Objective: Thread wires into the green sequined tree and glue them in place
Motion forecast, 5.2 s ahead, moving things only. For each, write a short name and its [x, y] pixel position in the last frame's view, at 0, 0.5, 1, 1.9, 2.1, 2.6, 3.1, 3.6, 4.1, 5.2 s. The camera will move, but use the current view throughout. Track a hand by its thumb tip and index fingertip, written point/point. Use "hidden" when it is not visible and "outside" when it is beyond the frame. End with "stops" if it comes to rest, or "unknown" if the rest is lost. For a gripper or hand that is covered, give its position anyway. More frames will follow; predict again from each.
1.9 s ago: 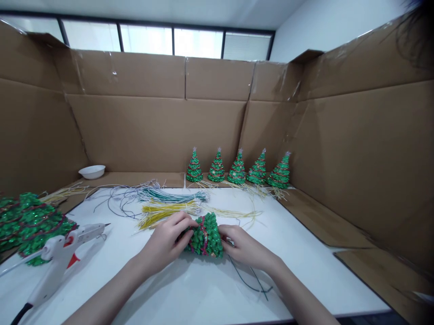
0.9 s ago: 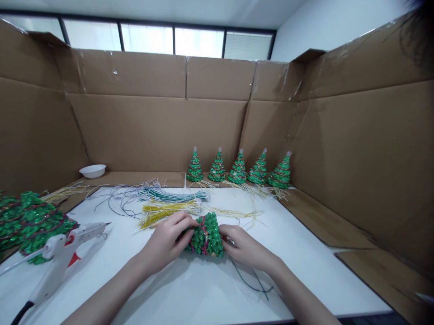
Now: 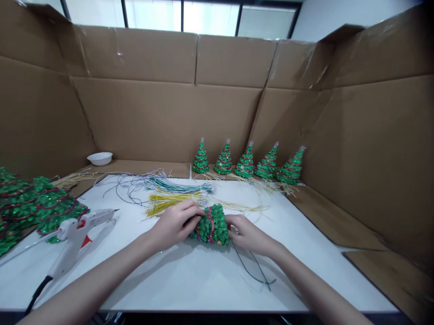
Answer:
left hand: [197, 217]/[206, 217] [198, 213]/[205, 214] [199, 214]/[207, 211] [198, 206]/[200, 212] [197, 205]/[198, 212] [196, 206]/[195, 214] [200, 207]/[199, 210] [194, 207]/[194, 216] [195, 206]/[195, 216] unknown
right hand: [227, 231]/[221, 236] [217, 223]/[219, 234] [220, 219]/[220, 230] [218, 218]/[218, 229] [219, 221]/[216, 228] [223, 217]/[224, 230] [225, 215]/[228, 228] [224, 214]/[229, 227] [225, 215]/[229, 227] [225, 222]/[220, 229]

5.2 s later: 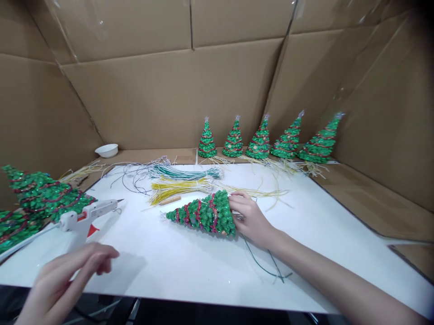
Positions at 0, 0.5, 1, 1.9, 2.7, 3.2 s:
white hot glue gun: [83, 219] [82, 219] [82, 218] [156, 218] [155, 217] [153, 215]

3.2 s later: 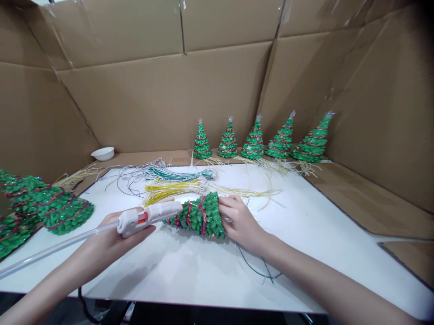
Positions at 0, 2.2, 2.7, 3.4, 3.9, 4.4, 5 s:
white hot glue gun: [142, 218] [146, 207] [147, 207] [146, 207] stops
left hand: [151, 228]/[150, 224] [155, 219]/[146, 221] [156, 218]/[143, 221] [155, 219]/[143, 223] stops
right hand: [219, 214]/[212, 221] [217, 208]/[222, 222] [218, 209]/[222, 222] [217, 211]/[220, 222] stops

